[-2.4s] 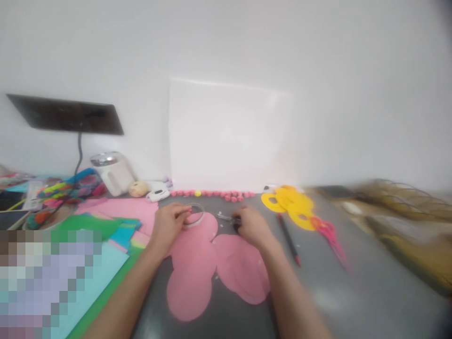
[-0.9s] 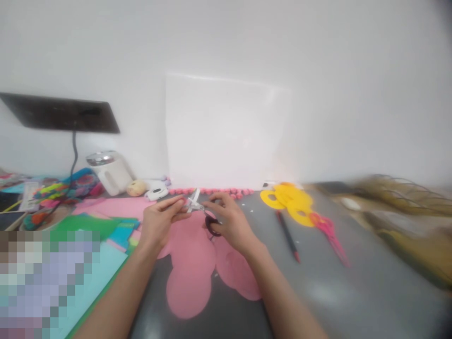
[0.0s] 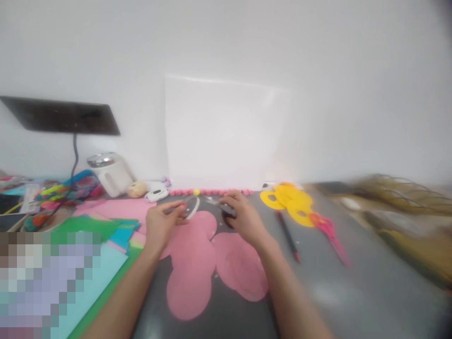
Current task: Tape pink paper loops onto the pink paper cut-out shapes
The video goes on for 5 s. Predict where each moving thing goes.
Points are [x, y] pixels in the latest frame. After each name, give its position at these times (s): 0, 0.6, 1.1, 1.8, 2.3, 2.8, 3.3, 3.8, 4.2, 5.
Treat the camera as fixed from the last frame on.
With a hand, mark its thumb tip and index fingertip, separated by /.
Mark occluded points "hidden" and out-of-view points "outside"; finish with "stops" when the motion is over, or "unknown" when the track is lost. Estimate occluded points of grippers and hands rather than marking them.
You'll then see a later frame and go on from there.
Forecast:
black-handled scissors: [224, 209] [237, 209] [247, 209] stops
small rolled pink paper flower: [182, 206] [190, 209] [198, 209] [201, 212] [205, 214] [206, 216] [207, 216] [200, 208] [201, 209] [206, 216]
left hand: [187, 205]/[184, 202] [195, 209]/[192, 206] [199, 211]/[198, 206] [203, 215]/[203, 208] [205, 217]/[205, 211] [206, 220]/[208, 214] [206, 220]/[208, 214] [201, 211]/[201, 205] [202, 211]/[201, 205] [205, 218]/[207, 213]

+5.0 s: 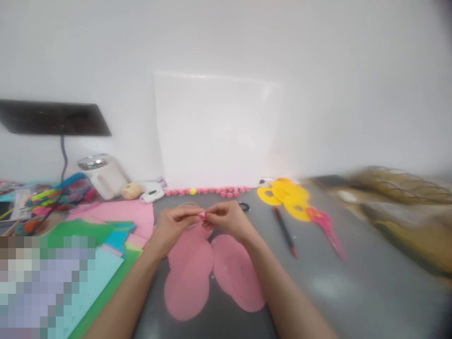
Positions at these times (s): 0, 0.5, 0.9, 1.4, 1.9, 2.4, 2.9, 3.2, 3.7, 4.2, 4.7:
small rolled pink paper flower: [202, 216] [201, 215] [202, 216] [201, 215] [201, 217] [202, 217] [201, 217] [202, 217] [199, 212] [187, 204] [192, 206]
left hand: [200, 218]/[203, 213] [199, 218]/[202, 213] [201, 219]/[204, 213] [200, 218]/[202, 213] [199, 219]/[203, 214] [202, 220]/[206, 215] [200, 218]/[203, 214] [201, 218]/[204, 214] [198, 214]/[198, 208] [187, 205]/[187, 203] [192, 207]/[193, 205]

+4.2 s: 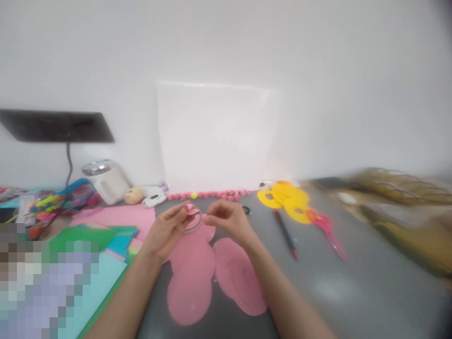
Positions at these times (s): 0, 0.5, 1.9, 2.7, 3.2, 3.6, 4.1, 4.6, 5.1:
small rolled pink paper flower: [189, 208] [195, 210] [200, 214] [201, 215] [200, 213] [199, 213] [196, 212] [199, 214] [200, 212]
left hand: [189, 208]/[190, 207] [194, 211]/[196, 208] [200, 215]/[203, 212] [200, 215]/[202, 211] [199, 213]/[200, 208] [196, 211]/[200, 209] [195, 210]/[194, 205] [199, 214]/[199, 209] [199, 213]/[200, 204]
right hand: [205, 219]/[209, 219] [205, 214]/[202, 217] [206, 214]/[204, 217] [201, 220]/[195, 215] [201, 219]/[197, 212] [204, 213]/[198, 210] [205, 214]/[200, 213] [202, 217]/[197, 217] [202, 219]/[198, 207]

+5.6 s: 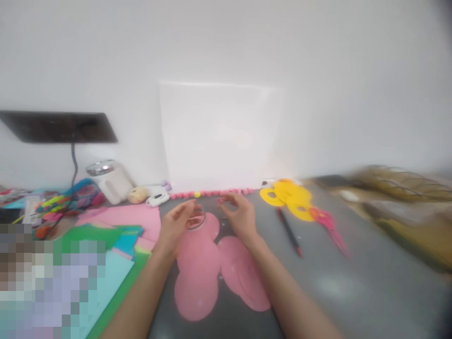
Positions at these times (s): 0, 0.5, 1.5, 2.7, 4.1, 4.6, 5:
small rolled pink paper flower: [220, 202] [223, 197] [227, 192] hidden hidden hidden hidden
spiral-cut pink paper circle: [251, 279] [251, 279] [251, 279] [253, 274] [210, 210] [213, 208] [212, 206]
left hand: [195, 203]/[196, 202] [193, 204]/[194, 205] [195, 209]/[191, 203] [207, 215]/[207, 217] [205, 211]/[205, 216] [213, 218]/[201, 196] [204, 211]/[208, 213]
right hand: [221, 204]/[221, 196] [222, 199]/[221, 199] [225, 192]/[225, 192] [240, 257]/[234, 249] [217, 211]/[217, 202] [218, 211]/[219, 199] [220, 202]/[215, 204]

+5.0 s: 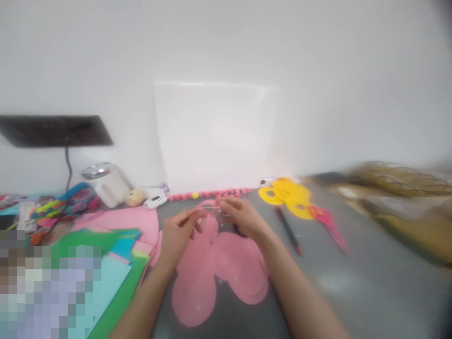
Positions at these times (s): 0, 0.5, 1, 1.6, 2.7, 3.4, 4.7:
spiral-cut pink paper circle: [208, 207] [201, 207] [203, 225] [203, 228] [201, 232] [199, 234] [205, 236]
right hand: [218, 203]/[213, 204] [214, 209]/[208, 207] [212, 216]/[209, 219] [208, 223]/[205, 218] [211, 216]/[204, 210] [212, 215]/[207, 211] [214, 210]/[213, 202]

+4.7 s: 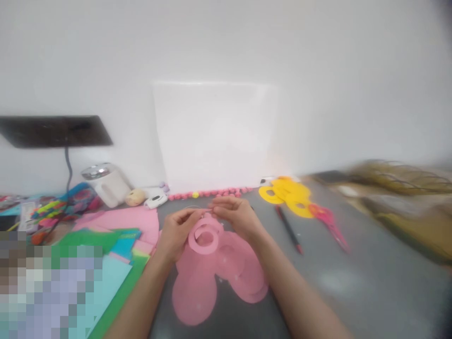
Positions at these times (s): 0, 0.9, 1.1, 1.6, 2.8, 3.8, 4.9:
spiral-cut pink paper circle: [205, 234] [206, 233] [206, 233] [204, 231] [205, 231] [204, 230] [214, 238]
left hand: [203, 212]/[204, 212] [202, 211]/[205, 212] [203, 211]/[205, 210] [199, 208]/[201, 208] [200, 210]/[202, 209] [200, 210]/[202, 210] [203, 213]/[203, 224]

